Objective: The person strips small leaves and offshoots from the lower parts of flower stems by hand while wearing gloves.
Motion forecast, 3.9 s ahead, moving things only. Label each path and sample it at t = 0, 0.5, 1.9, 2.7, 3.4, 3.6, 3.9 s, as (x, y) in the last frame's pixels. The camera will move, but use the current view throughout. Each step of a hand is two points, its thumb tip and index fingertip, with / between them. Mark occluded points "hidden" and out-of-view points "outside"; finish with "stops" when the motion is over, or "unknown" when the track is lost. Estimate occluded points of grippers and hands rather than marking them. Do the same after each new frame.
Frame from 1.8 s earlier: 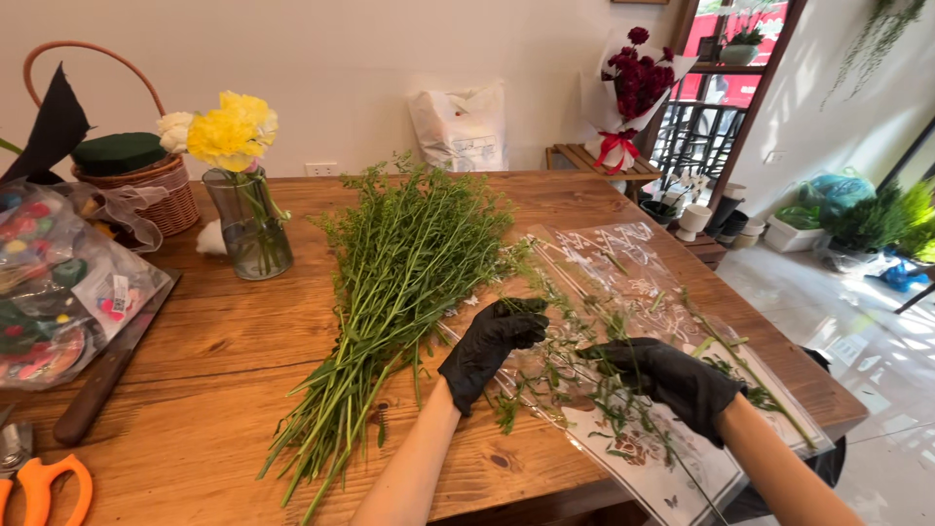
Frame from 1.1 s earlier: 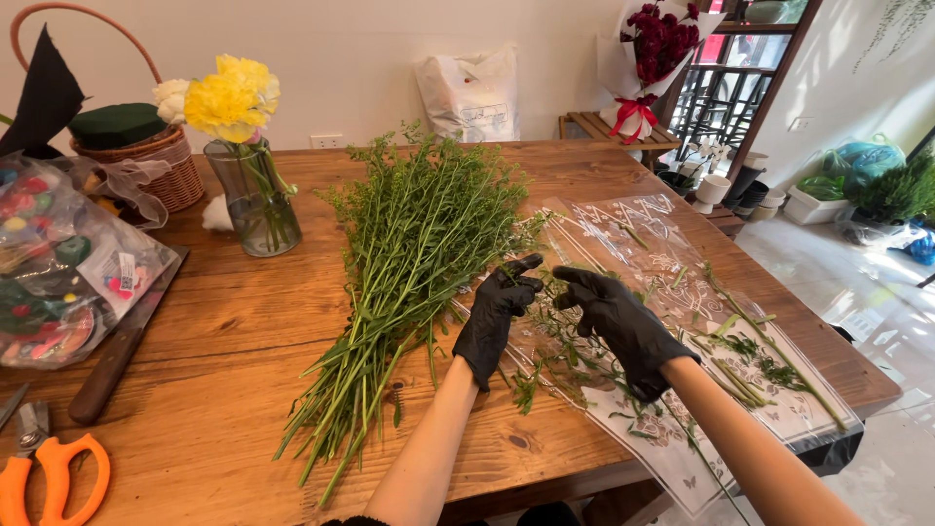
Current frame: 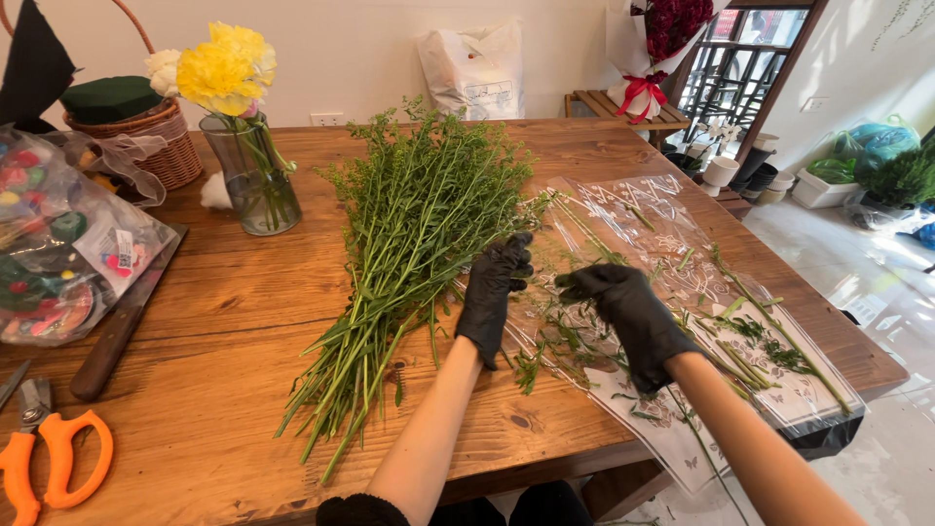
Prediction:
long thin green flower stem: (621, 321) (618, 331) (623, 352) (616, 353) (608, 350) (610, 346) (610, 338)
left hand: (522, 248)/(523, 239) (542, 259)/(547, 261) (524, 261)/(544, 257) (563, 284)/(565, 299) (548, 264)/(544, 262) (500, 241)/(499, 230) (513, 256)/(516, 242)
right hand: (568, 272)/(567, 277) (572, 287)/(578, 265) (572, 306)/(580, 282) (568, 309)/(579, 317) (584, 332)/(603, 343) (593, 334)/(597, 334) (603, 334)/(595, 315)

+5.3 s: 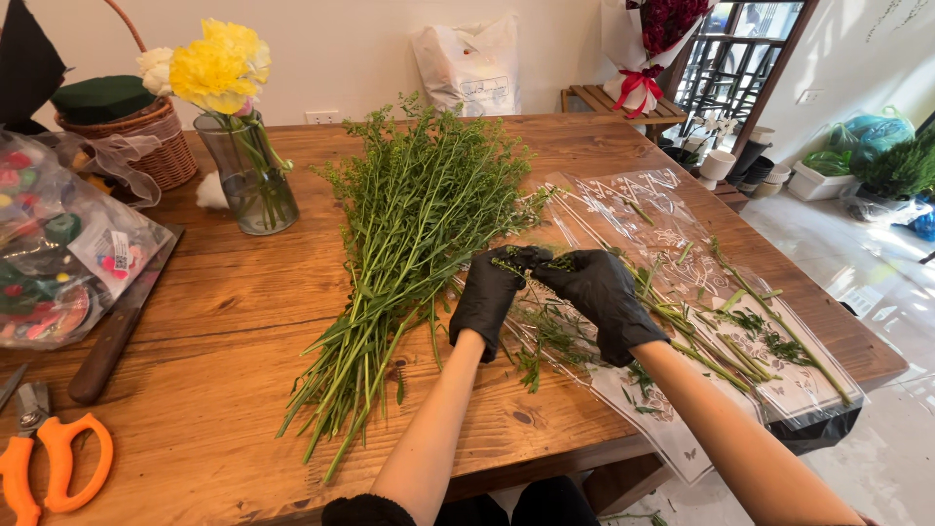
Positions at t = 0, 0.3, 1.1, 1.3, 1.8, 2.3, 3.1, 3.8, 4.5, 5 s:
long thin green flower stem: (592, 295) (600, 302) (608, 307) (609, 311) (612, 316) (625, 315) (616, 323) (636, 286) (658, 370) (671, 371)
left hand: (525, 257)/(529, 248) (517, 251)/(520, 247) (522, 265)/(546, 251) (512, 254)/(534, 244) (537, 277)/(533, 259) (523, 263)/(509, 245) (548, 279)/(540, 274) (536, 281)/(523, 272) (526, 251)/(519, 264) (625, 315)/(621, 322)
right hand: (538, 271)/(555, 270) (545, 288)/(557, 285) (568, 289)/(566, 282) (570, 299)/(572, 292) (578, 306)/(578, 300) (609, 306)/(610, 299) (591, 317)/(595, 315) (621, 267)/(614, 250) (656, 358)/(668, 357) (682, 387)/(679, 382)

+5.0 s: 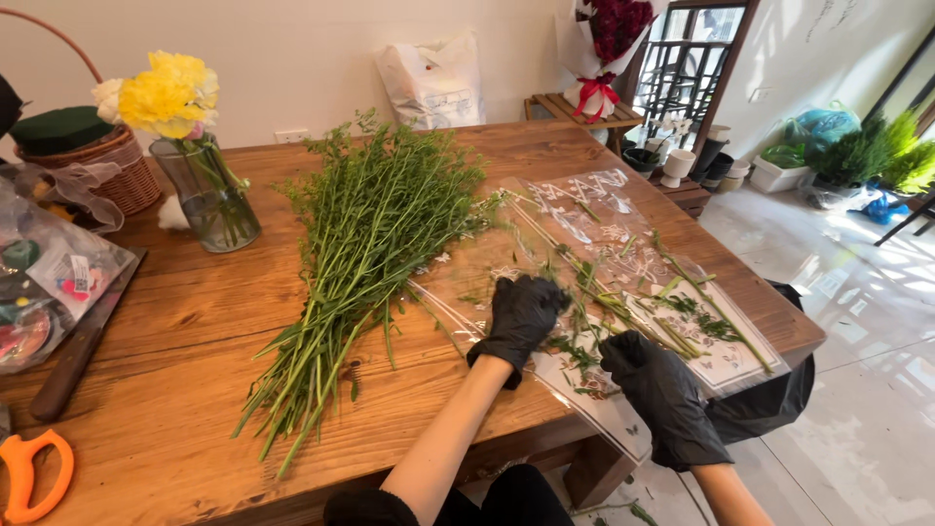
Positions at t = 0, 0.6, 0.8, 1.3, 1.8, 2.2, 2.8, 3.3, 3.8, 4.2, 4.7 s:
long thin green flower stem: (602, 343) (650, 323) (627, 343) (603, 340) (604, 323) (608, 338) (608, 363) (598, 367) (605, 365) (612, 365) (615, 363)
left hand: (560, 296)/(558, 304) (550, 252)/(540, 258) (640, 338)/(603, 290) (577, 316)/(579, 326) (585, 273)/(566, 265) (555, 288)/(553, 253) (536, 307)/(553, 286) (527, 314)/(551, 299) (557, 309)/(556, 311) (534, 298)/(538, 317) (519, 288)/(530, 280)
right hand: (609, 356)/(609, 353) (659, 323)/(657, 327) (635, 341)/(631, 344) (615, 344)/(605, 361) (613, 340)/(612, 328) (623, 362)/(621, 353) (626, 381)/(621, 377) (609, 384)/(609, 395) (622, 390)/(621, 378) (628, 389)/(628, 377) (633, 395)/(634, 376)

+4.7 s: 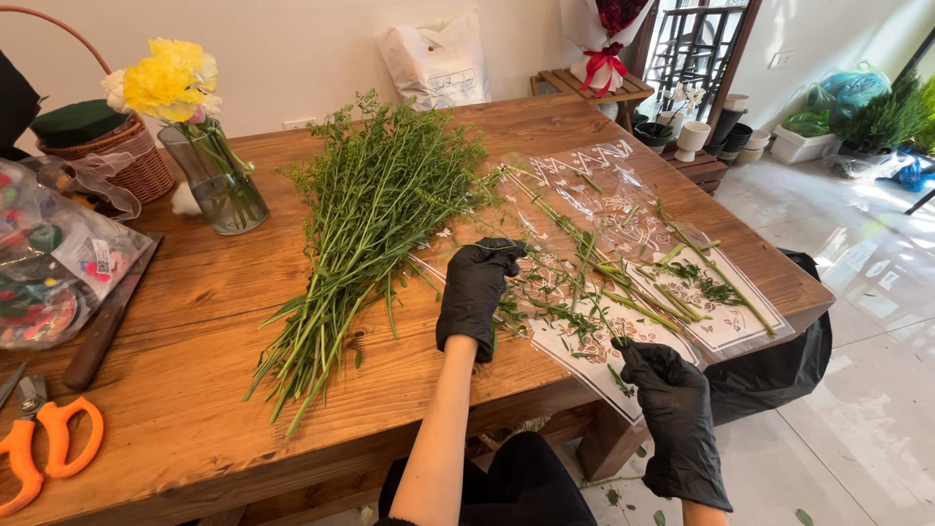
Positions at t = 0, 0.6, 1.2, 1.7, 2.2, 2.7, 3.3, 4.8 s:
long thin green flower stem: (606, 327) (641, 313) (609, 311) (630, 315) (641, 318) (640, 319) (639, 318) (627, 308)
left hand: (510, 256)/(521, 248) (458, 252)/(465, 245) (540, 230)/(540, 248) (482, 257)/(495, 263) (503, 279)/(516, 270) (540, 268)/(543, 242) (474, 242)/(482, 240) (533, 226)/(536, 196)
right hand: (625, 359)/(627, 341) (651, 348)/(658, 331) (624, 357)/(629, 338) (643, 351)/(642, 344) (662, 366)/(653, 340) (661, 351)/(645, 348) (662, 352)/(645, 352) (652, 356)/(652, 351)

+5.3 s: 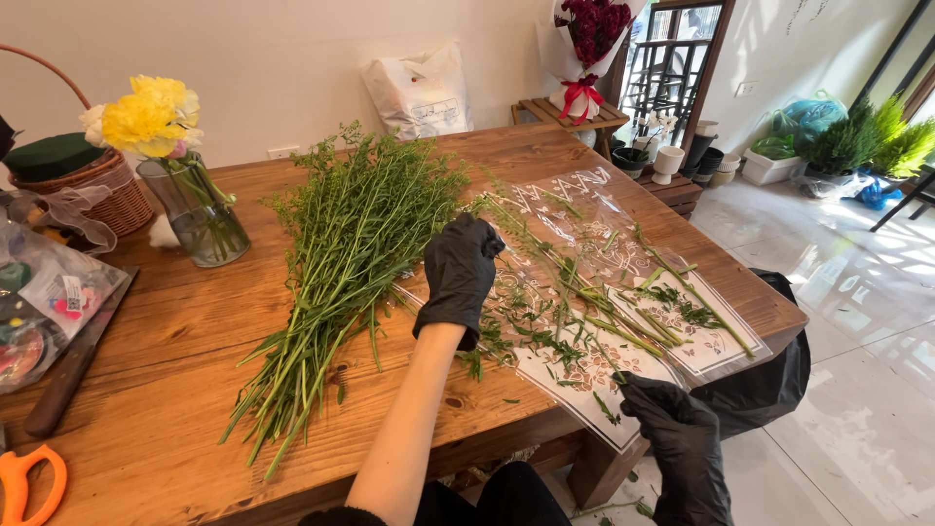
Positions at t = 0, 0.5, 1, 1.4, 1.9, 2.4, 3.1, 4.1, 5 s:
long thin green flower stem: (595, 340) (601, 341) (603, 338) (602, 345) (617, 344) (628, 351) (645, 373) (569, 343) (111, 479)
left hand: (482, 240)/(489, 244) (532, 242)/(508, 229) (479, 215)/(468, 226) (575, 269)/(548, 268) (494, 262)/(484, 256) (617, 357)/(615, 371) (626, 376)/(624, 388) (553, 376)/(571, 388) outside
right hand: (638, 398)/(639, 383) (643, 403)/(642, 383) (644, 406)/(642, 386) (633, 407)/(632, 383) (641, 402)/(647, 383) (635, 375)/(638, 367) (679, 309)/(686, 331) (605, 299)/(582, 294) (541, 341)/(535, 334)

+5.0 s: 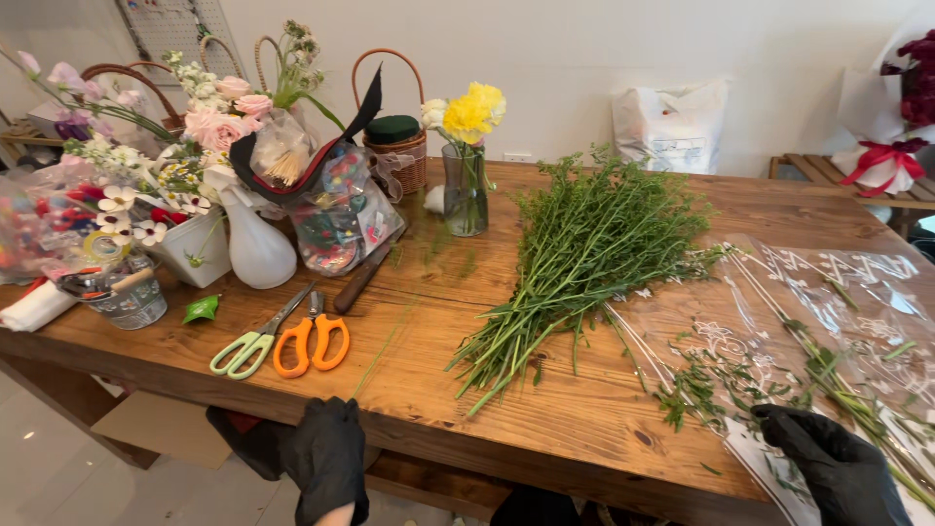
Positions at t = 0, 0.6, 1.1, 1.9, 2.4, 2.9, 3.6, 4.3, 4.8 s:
long thin green flower stem: (377, 358) (476, 303) stops
bunch of green flower stems: (577, 263) (586, 270) (659, 238) (637, 249) (654, 256) stops
leafy green flower stem: hidden hidden hidden hidden (823, 279) outside (736, 306) (697, 282) (751, 343)
left hand: (357, 412)/(344, 401) (557, 366)/(513, 285) (619, 300)/(610, 260) (612, 300)/(611, 304) (726, 348)/(747, 379) (761, 378)/(819, 364) (757, 262)/(748, 263) (562, 201)/(566, 221) (647, 282)/(667, 286)
right hand: (774, 418)/(765, 408) (746, 437)/(750, 421) (756, 455)/(752, 436) (768, 453)/(766, 437) (887, 336)/(888, 292) outside/(922, 217) (754, 318)/(742, 321) (877, 373)/(857, 337) outside

